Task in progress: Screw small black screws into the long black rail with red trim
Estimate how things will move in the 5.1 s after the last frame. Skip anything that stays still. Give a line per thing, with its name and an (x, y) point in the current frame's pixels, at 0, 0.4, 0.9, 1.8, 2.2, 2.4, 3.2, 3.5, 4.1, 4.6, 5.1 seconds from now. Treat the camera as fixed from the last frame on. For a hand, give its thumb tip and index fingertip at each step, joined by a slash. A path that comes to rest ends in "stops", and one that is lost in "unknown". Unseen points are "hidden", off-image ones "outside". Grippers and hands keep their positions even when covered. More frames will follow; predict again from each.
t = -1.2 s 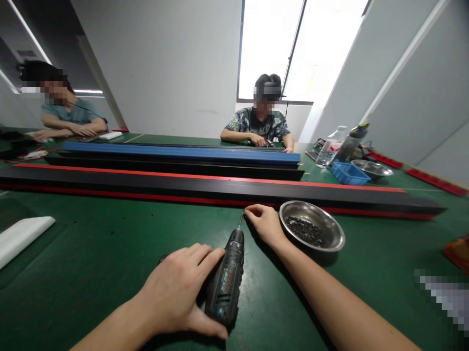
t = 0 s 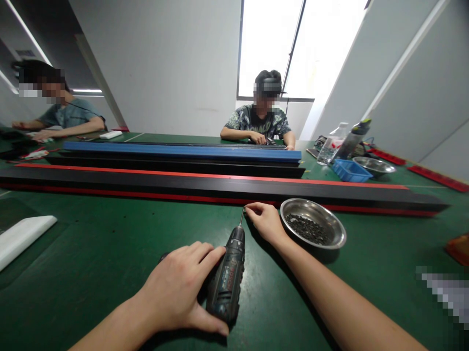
left hand: (230, 334)/(225, 254) (231, 340)/(225, 254) (230, 328)/(226, 254) (232, 340)/(226, 253) stops

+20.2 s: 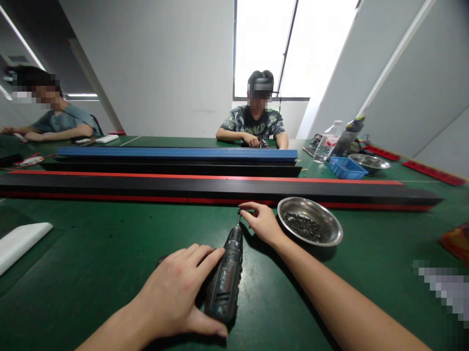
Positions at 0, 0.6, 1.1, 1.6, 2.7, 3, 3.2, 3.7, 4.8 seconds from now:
black cordless drill: (225, 278) (225, 278) (225, 278) (225, 279) (224, 278) (224, 277) (224, 276) (223, 275) (221, 259)
small black screw: (240, 212) (241, 212) (240, 211) (240, 211) (240, 211) (240, 211) (240, 211) (239, 211) (234, 203)
left hand: (230, 344)/(225, 255) (230, 341)/(225, 254) (232, 342)/(226, 254) (230, 344)/(225, 254) (229, 342)/(223, 253) (228, 338)/(224, 253) (228, 339)/(224, 253) (223, 333)/(224, 252) (219, 297)/(221, 232)

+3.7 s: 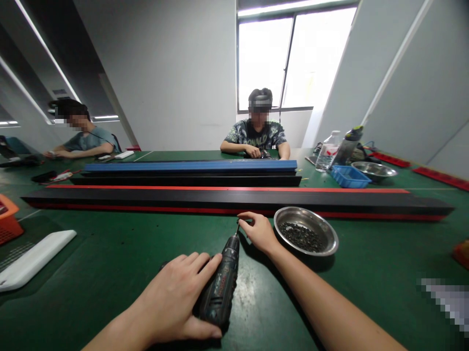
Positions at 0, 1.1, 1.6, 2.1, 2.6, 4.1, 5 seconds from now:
black cordless drill: (221, 283) (220, 267) (220, 266) (220, 266) (221, 266) (220, 282) (220, 283)
small black screw: (239, 220) (233, 213) (231, 212) (232, 212) (231, 212) hidden hidden
left hand: (219, 340)/(222, 260) (217, 305)/(221, 241) (222, 306)/(217, 241) (226, 312)/(218, 243) (224, 313)/(219, 243) (216, 333)/(219, 252) (218, 340)/(221, 254)
right hand: (240, 220)/(236, 218) (242, 219)/(238, 216) (242, 219)/(238, 216) (240, 222)/(236, 218) (234, 226)/(234, 228) (287, 217)/(287, 217) (244, 216)/(242, 218)

